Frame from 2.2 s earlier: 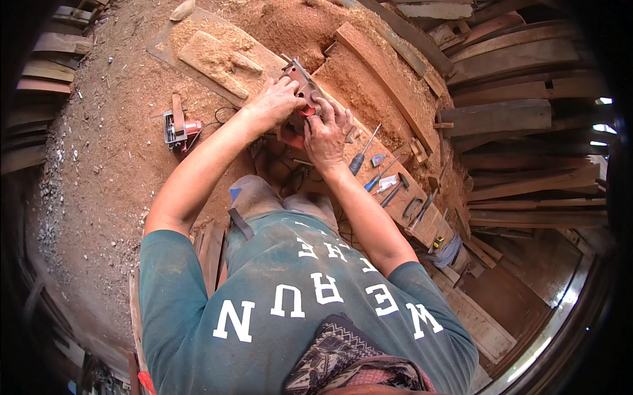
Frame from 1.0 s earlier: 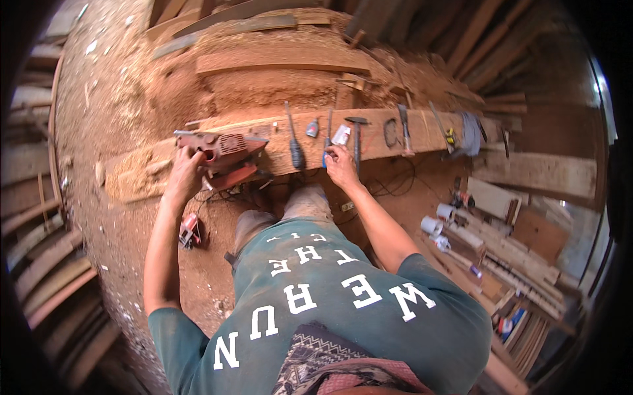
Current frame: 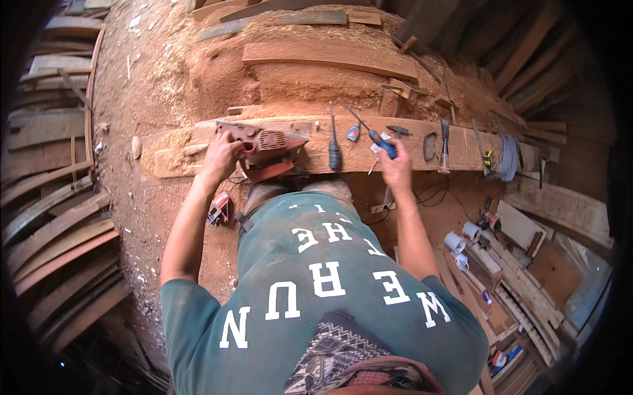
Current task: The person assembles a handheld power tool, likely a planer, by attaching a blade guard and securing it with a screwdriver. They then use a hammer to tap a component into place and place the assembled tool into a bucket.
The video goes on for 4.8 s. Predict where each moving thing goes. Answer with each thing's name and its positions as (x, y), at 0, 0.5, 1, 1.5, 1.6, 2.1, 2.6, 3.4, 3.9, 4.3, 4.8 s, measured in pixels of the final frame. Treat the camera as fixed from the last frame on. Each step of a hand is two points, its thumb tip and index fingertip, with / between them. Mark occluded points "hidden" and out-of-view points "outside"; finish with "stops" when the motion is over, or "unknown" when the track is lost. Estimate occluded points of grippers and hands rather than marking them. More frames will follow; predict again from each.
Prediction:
blue-handled screwdriver: (376, 138) (286, 141) (276, 142) (276, 141) (276, 141) (260, 141) (259, 135) (254, 138) (258, 138) (254, 134) (253, 134)
left hand: (242, 154)/(242, 150) (248, 151)/(252, 144) (248, 153)/(252, 147) (247, 152)/(251, 146) (247, 152)/(251, 146) (247, 152)/(252, 147) (247, 152)/(252, 146) (247, 154)/(253, 147) (245, 154)/(252, 146) (245, 152)/(250, 146) (246, 149)/(255, 141)
right hand: (379, 149)/(384, 146) (296, 149)/(300, 125) (286, 150)/(288, 129) (285, 149)/(286, 129) (285, 149)/(285, 129) (268, 147)/(263, 118) (271, 141)/(263, 111) (264, 147)/(250, 120) (269, 145)/(257, 118) (260, 144)/(251, 115) (259, 144)/(249, 122)

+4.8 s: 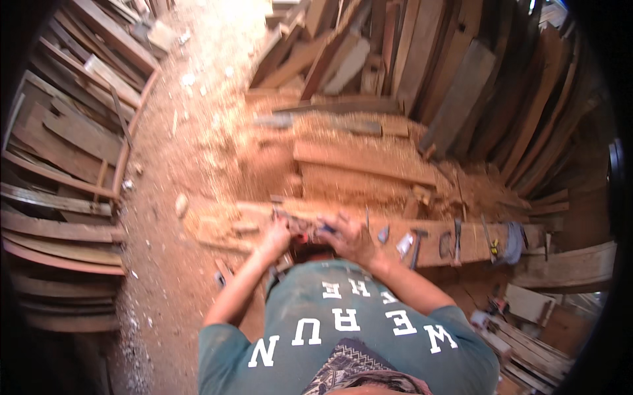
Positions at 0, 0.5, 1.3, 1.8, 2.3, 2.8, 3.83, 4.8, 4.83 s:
left hand: (294, 238)/(302, 233) (298, 241)/(300, 236) (294, 239)/(296, 236) (298, 241)/(299, 234) (300, 243)/(301, 236) (300, 239)/(303, 232) (296, 242)/(297, 238) (288, 230)/(276, 224) (291, 228)/(275, 221)
right hand: (323, 236)/(320, 218) (318, 236)/(316, 215) (324, 231)/(320, 210) (325, 234)/(317, 216) (326, 235)/(325, 226) (326, 236)/(323, 222) (326, 232)/(328, 224) (334, 236)/(333, 229) (333, 238)/(332, 230)

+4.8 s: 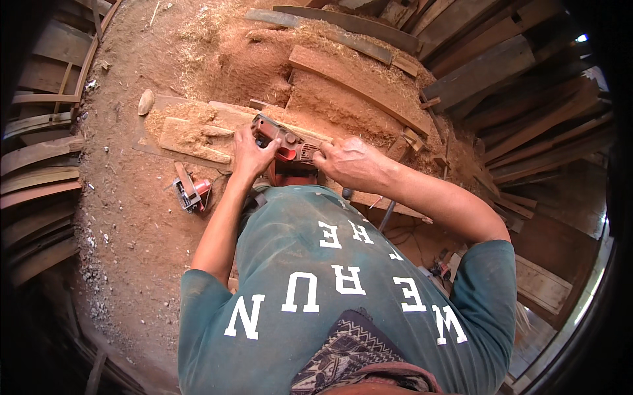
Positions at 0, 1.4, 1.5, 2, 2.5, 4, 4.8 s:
left hand: (273, 141)/(255, 130) (284, 149)/(251, 118) (283, 148)/(251, 118) (284, 147)/(250, 119) (282, 148)/(248, 117) (282, 173)/(272, 169) (284, 172)/(274, 164)
right hand: (330, 165)/(329, 156) (318, 168)/(323, 161) (316, 169)/(321, 161) (313, 170)/(317, 164) (314, 166)/(317, 161) (328, 164)/(324, 153) (329, 159)/(319, 155)

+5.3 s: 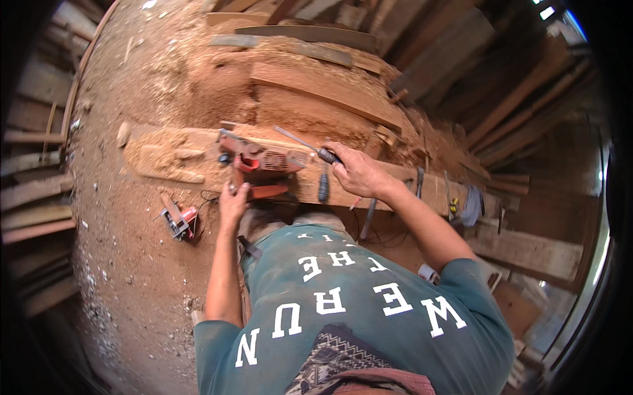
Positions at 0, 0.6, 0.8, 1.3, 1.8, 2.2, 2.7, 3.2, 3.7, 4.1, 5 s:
blue-handled screwdriver: (318, 152) (405, 190) (406, 187) (432, 193) stops
black plastic planer cover: (407, 187) (407, 187) (407, 187) (407, 187) (407, 187) (407, 187) (407, 187) (406, 189) (413, 188) (429, 201) (414, 226)
left hand: (245, 184)/(231, 178) (246, 202)/(230, 202) (253, 214)/(241, 211) (259, 248)/(247, 242) (257, 243)/(246, 237) (261, 243)/(249, 238) (264, 247)/(253, 242) (273, 242)/(261, 236) (303, 228)/(294, 219) (386, 179)/(384, 182) (397, 195)/(402, 202)
right hand: (335, 165)/(327, 148) (396, 198)/(403, 192) (398, 194)/(406, 189) (423, 199)/(429, 197) (411, 201)/(417, 198) (401, 198)/(402, 195) (397, 198)/(396, 198) (398, 195)/(395, 194) (394, 197)/(395, 198) (407, 215)/(408, 215) (411, 226)/(404, 217)

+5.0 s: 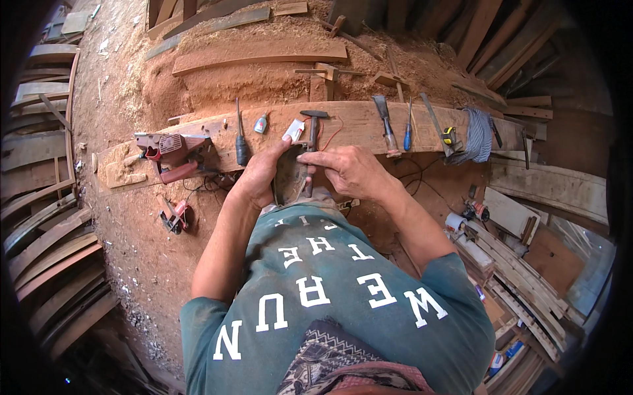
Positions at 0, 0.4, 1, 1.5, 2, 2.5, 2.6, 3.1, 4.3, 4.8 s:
black plastic planer cover: (290, 175) (289, 175) (285, 175) (293, 177) (296, 171) (273, 164) (272, 162) (269, 152) (274, 147) (274, 150)
left hand: (288, 137)/(308, 144) (287, 137)/(304, 148) (271, 138)/(296, 144) (262, 137)/(293, 139) (259, 131)/(288, 133) (258, 122)/(281, 123) (262, 120)/(283, 123) (246, 117)/(264, 122) (251, 172)/(246, 148) (237, 167)/(246, 150)
right hand: (324, 175)/(299, 165) (321, 193)/(295, 190) (334, 161)/(318, 151) (349, 167)/(338, 153) (346, 161)/(343, 142) (314, 182)/(286, 167) (313, 193)/(283, 182) (309, 142)/(294, 135) (325, 136)/(315, 136) (316, 134)/(308, 137)

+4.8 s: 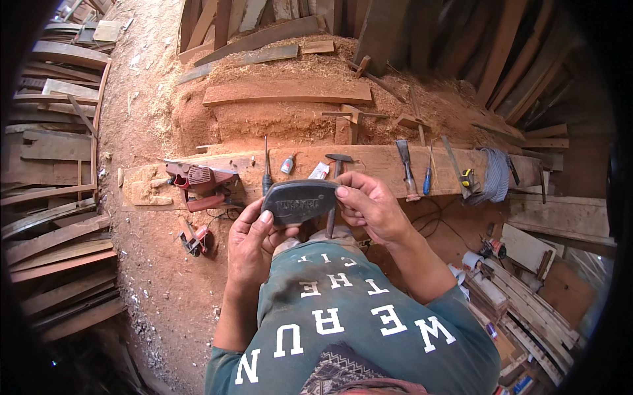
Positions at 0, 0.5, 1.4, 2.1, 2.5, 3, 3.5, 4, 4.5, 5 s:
red electric planer: (202, 183) (202, 183) (202, 183) (202, 183) (202, 183) (202, 183) (208, 177) (197, 176) (210, 188) (217, 183)
black plastic planer cover: (301, 200) (290, 204) (287, 215) (283, 220) (265, 226) (204, 214) (152, 232) (156, 232) (163, 228) (172, 213)
left hand: (265, 213)/(275, 197) (258, 210)/(272, 198) (257, 221)/(269, 213) (256, 227)/(267, 216) (242, 234)/(252, 223) (187, 226)/(193, 215) (145, 244)/(146, 233) (148, 244)/(151, 232) (153, 238)/(157, 229) (160, 221)/(165, 216)
right hand: (339, 189)/(332, 190) (332, 186)/(325, 184) (320, 192)/(318, 185) (315, 208)/(315, 200) (293, 213)/(291, 208) (228, 195)/(227, 194) (214, 209)/(203, 192) (207, 178)/(209, 169) (223, 175)/(226, 177) (228, 170)/(231, 170)

